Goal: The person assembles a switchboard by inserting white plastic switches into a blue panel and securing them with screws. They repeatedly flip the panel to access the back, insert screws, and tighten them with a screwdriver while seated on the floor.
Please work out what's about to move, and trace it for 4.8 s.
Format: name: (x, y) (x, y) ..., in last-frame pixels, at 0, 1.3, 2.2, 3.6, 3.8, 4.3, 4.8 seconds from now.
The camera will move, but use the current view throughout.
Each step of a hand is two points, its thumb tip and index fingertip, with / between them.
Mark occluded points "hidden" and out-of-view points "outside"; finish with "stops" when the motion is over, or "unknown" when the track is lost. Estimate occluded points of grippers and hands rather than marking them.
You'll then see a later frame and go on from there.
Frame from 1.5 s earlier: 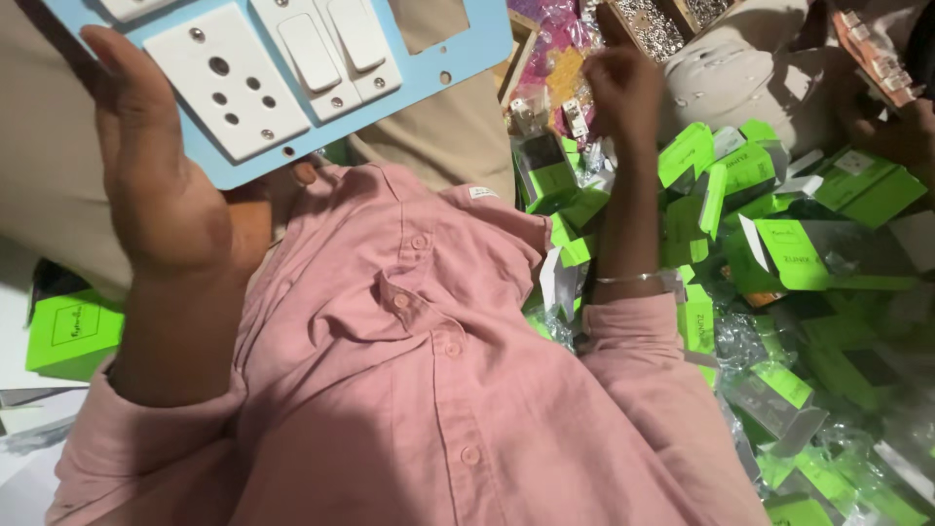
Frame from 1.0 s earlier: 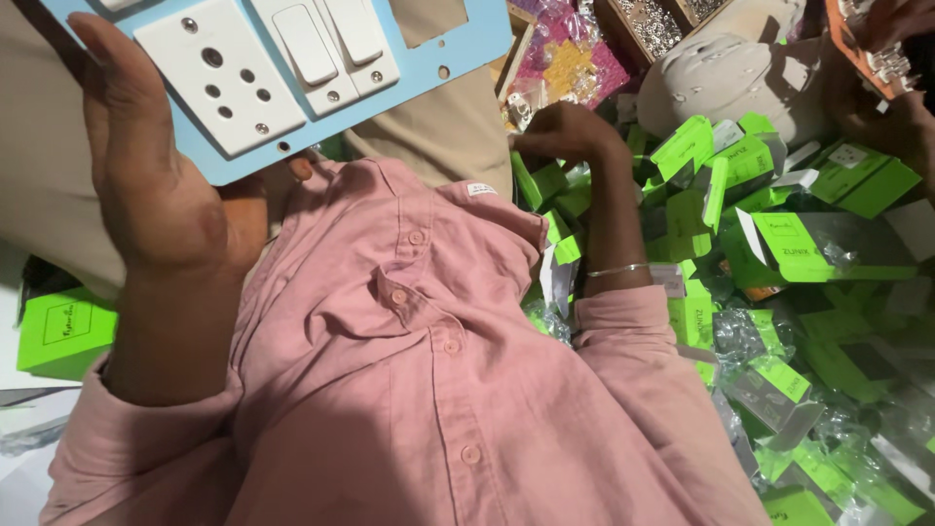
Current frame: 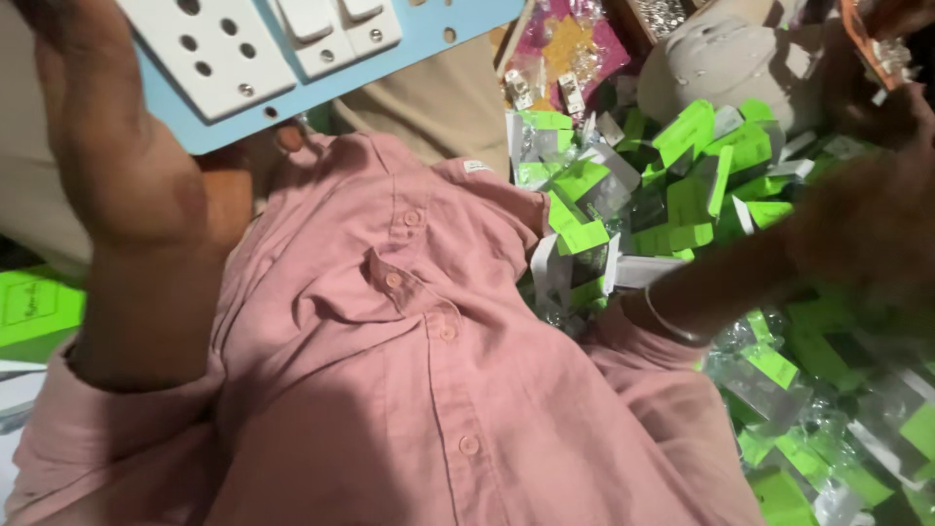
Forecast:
blue switchboard panel: (292, 29) (257, 26) outside (419, 89) (421, 93) (439, 137) (441, 145)
white rocker switch: (571, 95) (586, 78) hidden (564, 93) (565, 90) (516, 140) (500, 160)
left hand: (55, 30)/outside (49, 36)/outside outside (301, 92)/(355, 93) (303, 94)/(359, 99) (337, 113)/(392, 137) (340, 123)/(394, 151)

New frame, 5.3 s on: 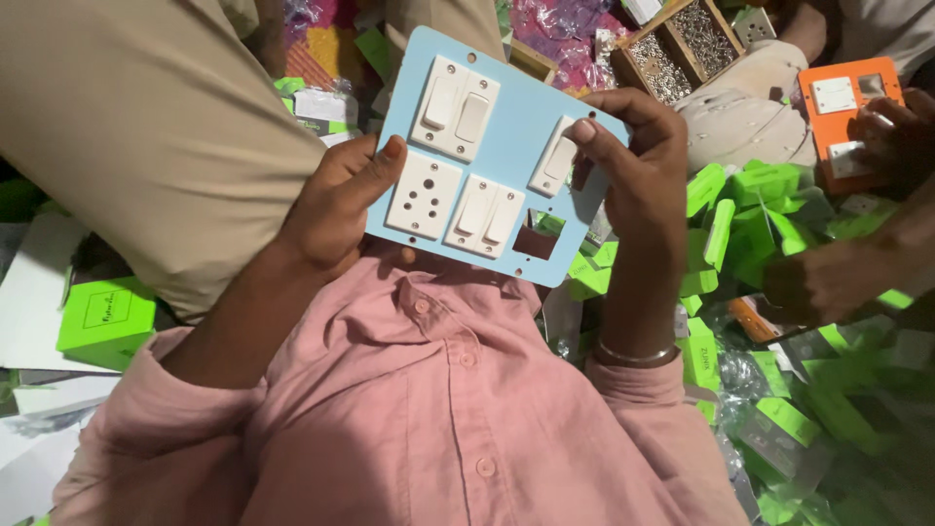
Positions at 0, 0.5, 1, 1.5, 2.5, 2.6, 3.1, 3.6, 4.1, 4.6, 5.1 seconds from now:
blue switchboard panel: (494, 155) (454, 203) (407, 265) (401, 271) (389, 271) (390, 264) (415, 230) (417, 234) (440, 239) (434, 274) (436, 278)
white rocker switch: (555, 156) (508, 191) (447, 246) (439, 248) (429, 242) (430, 238) (437, 207) (442, 212) (472, 212) (467, 243) (465, 244)
left hand: (391, 143)/(433, 167) (472, 225)/(444, 62) (433, 259)/(447, 192) (425, 255)/(435, 203) (420, 226)/(430, 195) (413, 223)/(425, 195) (419, 205)/(422, 184) (427, 207)/(433, 189) (464, 205)/(477, 175) (452, 223)/(458, 188) (449, 219)/(448, 197)
right hand: (581, 130)/(581, 108) (531, 164)/(534, 151) (465, 223)/(471, 202) (460, 226)/(459, 206) (578, 80)/(578, 80) (636, 28)/(638, 34) (695, 26)/(726, 17) outside (647, 122)/(635, 95) (486, 239)/(488, 215) (482, 229)/(477, 206)

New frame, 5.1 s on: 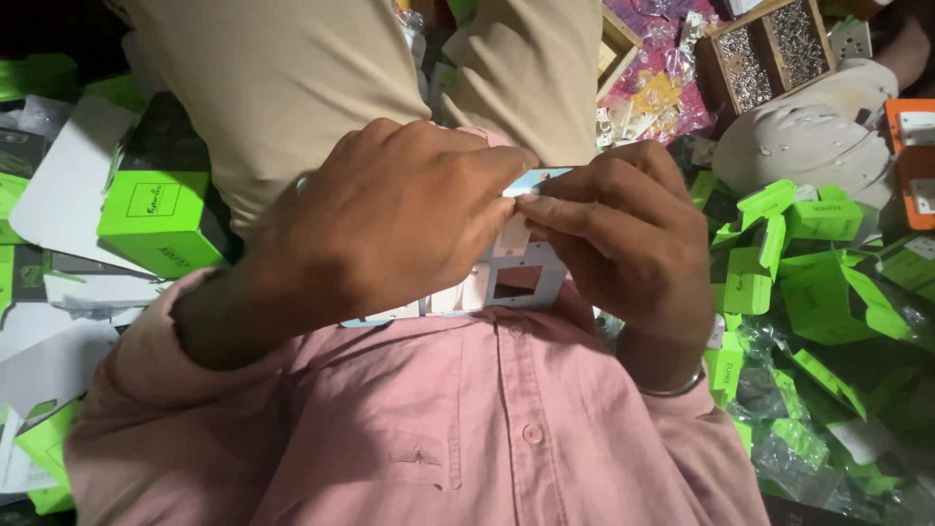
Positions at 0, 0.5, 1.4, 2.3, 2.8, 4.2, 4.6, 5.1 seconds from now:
blue switchboard panel: (475, 263) (480, 258) (461, 253) (429, 235) (467, 211) (441, 230) (443, 235) (436, 229)
white rocker switch: (511, 234) (514, 233) (485, 230) (442, 224) (472, 199) (489, 184) stops
left hand: (500, 206)/(502, 182) (513, 222)/(527, 174) (485, 216)/(494, 180) (417, 214)/(430, 183) (461, 188)/(473, 156) (481, 163)/(472, 138) (479, 163)/(472, 138) (479, 162)/(469, 130)
right hand: (529, 221)/(532, 198) (520, 222)/(558, 167) (582, 229)/(557, 154) (796, 28)/(807, 31) outside (512, 249)/(505, 222) (483, 273)/(499, 235) (478, 251)/(560, 115)

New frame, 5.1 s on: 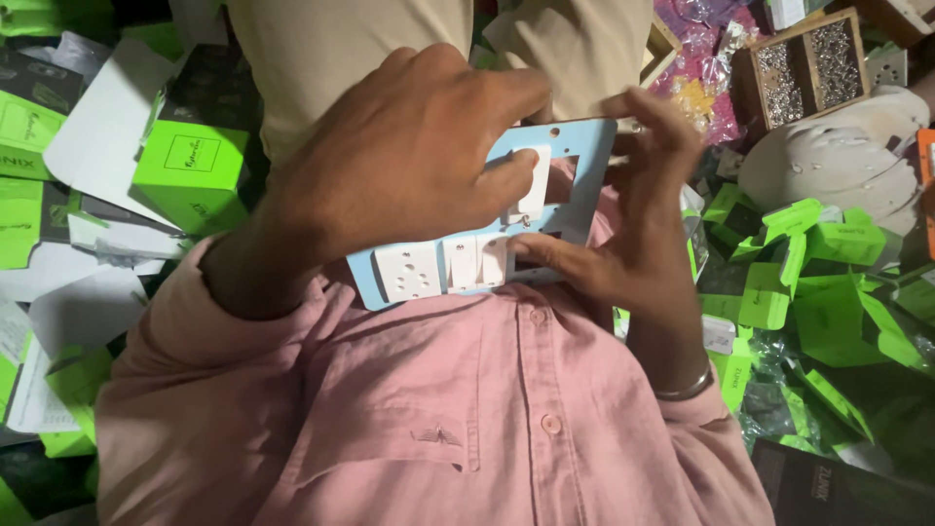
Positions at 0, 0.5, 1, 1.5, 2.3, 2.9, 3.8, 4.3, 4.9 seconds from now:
blue switchboard panel: (479, 219) (485, 225) (479, 226) (477, 230) (482, 232) (481, 233) (481, 226) (479, 214) (502, 205)
white rocker switch: (529, 184) (537, 196) (534, 188) (532, 195) (534, 201) (534, 201) (532, 195) (528, 181) (553, 164)
small metal screw: (523, 219) (524, 231) (516, 229) (510, 228) (514, 234) (511, 236) hidden hidden hidden
left hand: (529, 159)/(521, 127) (538, 170)/(532, 141) (533, 167)/(516, 143) (530, 174)/(541, 141) (533, 179)/(539, 151) (532, 181)/(537, 154) (532, 172)/(526, 148) (521, 162)/(536, 128) (511, 260)/(566, 181)
right hand: (516, 244)/(613, 122) (529, 247)/(543, 164) (524, 234)/(534, 177) (523, 242)/(536, 196) (526, 243)/(546, 162) (527, 241)/(543, 164) (533, 236)/(542, 170) (519, 221)/(538, 149) (581, 166)/(571, 125)

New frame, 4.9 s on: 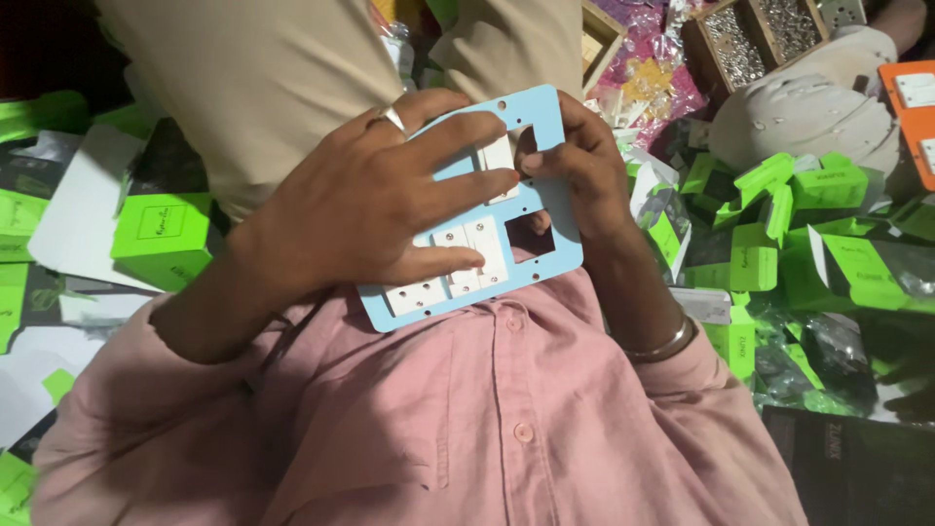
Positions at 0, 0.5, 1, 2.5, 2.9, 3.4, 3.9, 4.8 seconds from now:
blue switchboard panel: (465, 212) (476, 213) (487, 221) (514, 126) (462, 73) (469, 75) (459, 8) (427, 4)
white rocker switch: (497, 164) (501, 156) (494, 154) (624, 164) (594, 87) (601, 106) (540, 93) (499, 73)
small metal screw: hidden hidden hidden (616, 200) (609, 179) (601, 154) (533, 133) (488, 113)
small metal screw: hidden hidden hidden hidden hidden (595, 64) (546, 54) (507, 38)
left hand: (477, 262)/(511, 177) (470, 317)/(515, 187) (460, 332)/(522, 176) (495, 335)/(583, 140) (523, 266)/(555, 113) (513, 240)/(531, 152) (517, 143)/(522, 125) (474, 87)/(481, 85)
right hand: (539, 160)/(522, 123) (541, 145)/(524, 126) (566, 121)/(532, 85) (682, 97)/(663, 107) (647, 28)/(632, 67) (669, 43)/(643, 78) (619, 54)/(608, 59) (656, 26)/(629, 36)

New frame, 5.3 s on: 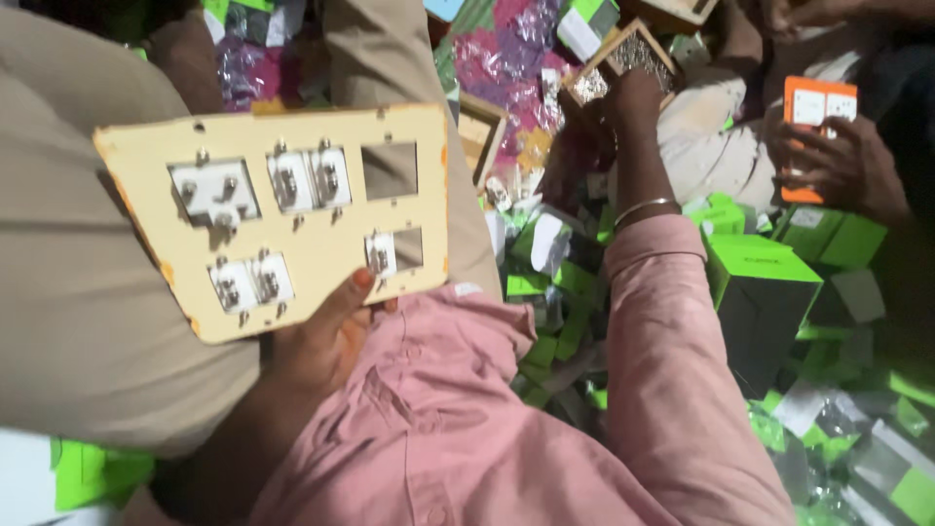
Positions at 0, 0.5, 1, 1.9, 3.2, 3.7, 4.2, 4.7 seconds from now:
blue switchboard panel: (285, 219) (289, 220) (322, 201) (332, 193) (319, 208) (300, 219) stops
white rocker switch: (380, 254) (382, 256) (397, 248) (402, 245) (391, 250) (382, 264) stops
small metal screw: (378, 281) (383, 285) hidden hidden hidden hidden (384, 297) (385, 299)
left hand: (362, 271)/(365, 253) (366, 277)/(373, 261) (372, 271)/(376, 252) (381, 269)/(377, 246) (371, 270)/(369, 230) (364, 285)/(366, 243) (363, 284)/(375, 247) (365, 285)/(378, 249)
right hand: (600, 83)/(620, 78) (562, 97)/(603, 84) (590, 97)/(618, 86) (594, 78)/(610, 68) (593, 65)/(612, 61) (640, 107)/(641, 80) (646, 146)/(648, 121) (698, 130)/(677, 119)

